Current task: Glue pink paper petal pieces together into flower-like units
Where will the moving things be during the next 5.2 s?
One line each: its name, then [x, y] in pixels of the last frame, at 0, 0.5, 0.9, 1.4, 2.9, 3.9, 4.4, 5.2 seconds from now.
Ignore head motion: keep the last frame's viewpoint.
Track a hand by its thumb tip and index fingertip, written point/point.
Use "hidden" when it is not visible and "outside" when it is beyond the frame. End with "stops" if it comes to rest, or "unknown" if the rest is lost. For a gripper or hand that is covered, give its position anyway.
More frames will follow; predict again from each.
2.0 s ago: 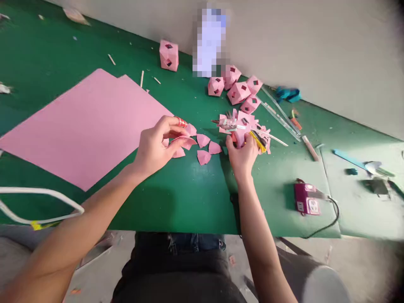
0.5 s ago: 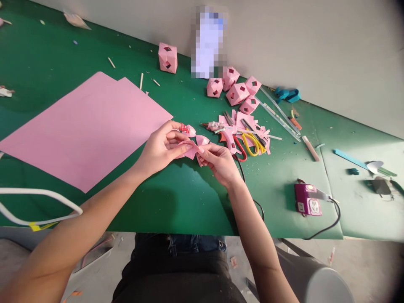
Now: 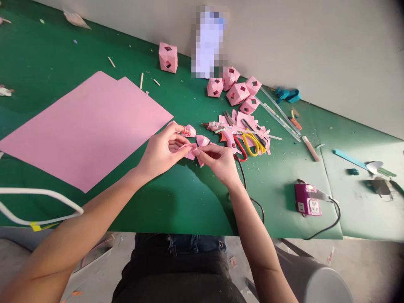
pink paper petal piece: [192, 151] [195, 155] [195, 155] [195, 155] [193, 155] [175, 129] [171, 119] [180, 112]
left hand: [196, 149]/[186, 138] [194, 153]/[191, 138] [194, 152]/[191, 139] [193, 153]/[190, 136] [197, 150]/[193, 136] [174, 122]/[162, 117] [169, 123]/[159, 112] unknown
right hand: [191, 151]/[193, 154] [194, 153]/[199, 159] [194, 154]/[200, 161] [193, 156]/[202, 160] [197, 150]/[200, 161] [218, 141]/[212, 146] [221, 141]/[218, 146] [211, 148]/[209, 151]

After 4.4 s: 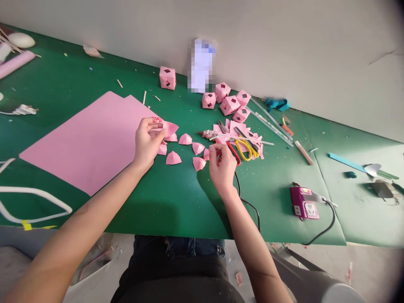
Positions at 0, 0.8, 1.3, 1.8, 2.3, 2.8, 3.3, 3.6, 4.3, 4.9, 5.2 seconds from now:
pink paper petal piece: [169, 129] [176, 123] stops
pink paper petal piece: [199, 164] [199, 164] [198, 163] [200, 158] [203, 151] [203, 151] [197, 152] [192, 152] [192, 153] [187, 147] [190, 150]
right hand: [213, 146]/[211, 151] [206, 154]/[204, 156] [199, 160]/[199, 158] [196, 161]/[198, 152] [208, 148]/[205, 147] [208, 149]/[205, 145] [199, 153]/[198, 142] [192, 156]/[194, 142] [195, 152]/[195, 157] [196, 148]/[190, 164] [188, 152]/[185, 159]

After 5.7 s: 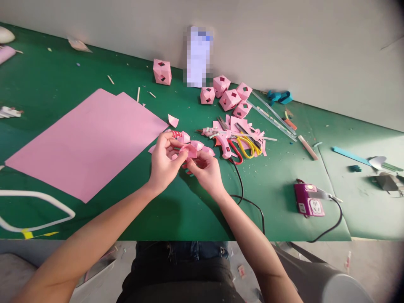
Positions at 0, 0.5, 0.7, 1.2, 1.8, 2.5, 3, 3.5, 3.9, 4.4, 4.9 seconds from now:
left hand: [189, 150]/[178, 138] [190, 151]/[183, 132] [190, 159]/[191, 135] [187, 155]/[191, 154] [186, 147]/[186, 133] [191, 142]/[190, 137] [196, 152]/[188, 138] [195, 153]/[189, 140] [198, 158]/[191, 141] [191, 146]/[189, 142] [191, 147]/[190, 148]
right hand: [182, 158]/[186, 159] [191, 156]/[193, 148] [193, 159]/[187, 157] [201, 146]/[194, 162] [199, 155]/[198, 157] [200, 153]/[198, 157] [197, 152]/[195, 156] [196, 156]/[195, 157] [196, 159]/[195, 158] [208, 144]/[195, 155] [190, 157]/[191, 160]

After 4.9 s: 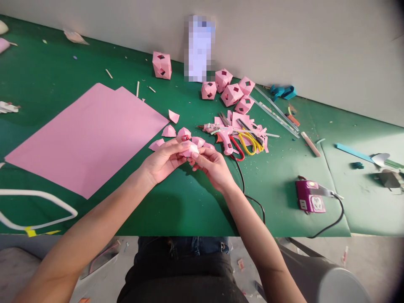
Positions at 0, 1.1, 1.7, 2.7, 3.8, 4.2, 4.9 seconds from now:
pink hot glue gun: [222, 132] [222, 132] [222, 132] [223, 131] [215, 139] stops
pink paper petal piece: [190, 150] [201, 155] [201, 148] [180, 142] [176, 136] stops
left hand: [192, 144]/[191, 145] [199, 173]/[205, 173] [200, 155]/[189, 134] [179, 142]/[172, 129] [171, 138]/[167, 125] stops
right hand: [192, 153]/[192, 157] [198, 153]/[203, 161] [199, 149]/[203, 155] [219, 141]/[230, 139] [213, 149]/[218, 147] [214, 149]/[221, 151] [211, 150]/[219, 153]

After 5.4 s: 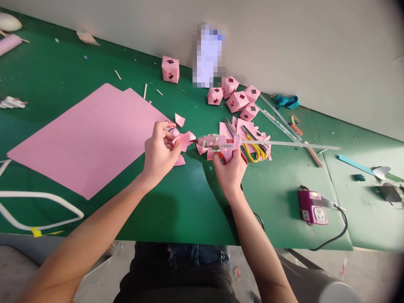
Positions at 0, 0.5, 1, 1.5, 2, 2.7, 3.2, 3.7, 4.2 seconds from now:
pink hot glue gun: [223, 144] [228, 142] [224, 142] [223, 143] [236, 135] stops
pink paper petal piece: [182, 141] [184, 141] [183, 140] [182, 140] [190, 146] [195, 152] [196, 154] stops
left hand: [178, 142]/[174, 129] [182, 141]/[176, 130] [181, 140]/[176, 129] [181, 140]/[174, 129] [188, 148]/[183, 135] [193, 151]/[188, 138] [194, 153]/[188, 138] [198, 155]/[190, 140] [198, 155]/[191, 140]
right hand: [218, 153]/[225, 153] [222, 149]/[232, 157] [218, 152]/[229, 160] [218, 152]/[230, 160] [226, 143]/[227, 142] [197, 156]/[197, 158] [196, 156]/[199, 162] [200, 156]/[203, 165] [198, 155]/[205, 165]

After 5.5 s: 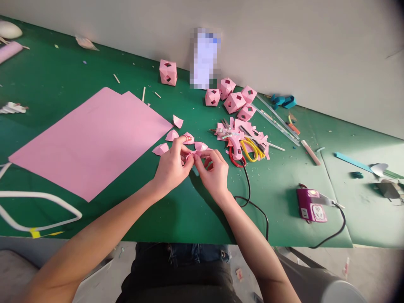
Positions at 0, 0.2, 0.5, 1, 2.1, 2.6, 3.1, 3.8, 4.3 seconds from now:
pink hot glue gun: [232, 136] [232, 136] [232, 136] [232, 136] [232, 136] [233, 135] [234, 135] [221, 142] [224, 141]
pink paper petal piece: [194, 155] [194, 155] [194, 154] [199, 157] [195, 155] [191, 153] [184, 147] stops
left hand: [191, 155]/[192, 142] [193, 155]/[191, 140] [195, 153]/[188, 139] [199, 156]/[192, 142] [196, 152]/[187, 141] [191, 151]/[184, 142] [183, 146]/[178, 136] stops
right hand: [196, 155]/[196, 158] [197, 156]/[199, 163] [196, 155]/[197, 160] [201, 153]/[199, 157] [200, 154]/[202, 164] [226, 143]/[239, 143] [226, 147]/[238, 146] [218, 150]/[227, 155] [224, 150]/[228, 154]

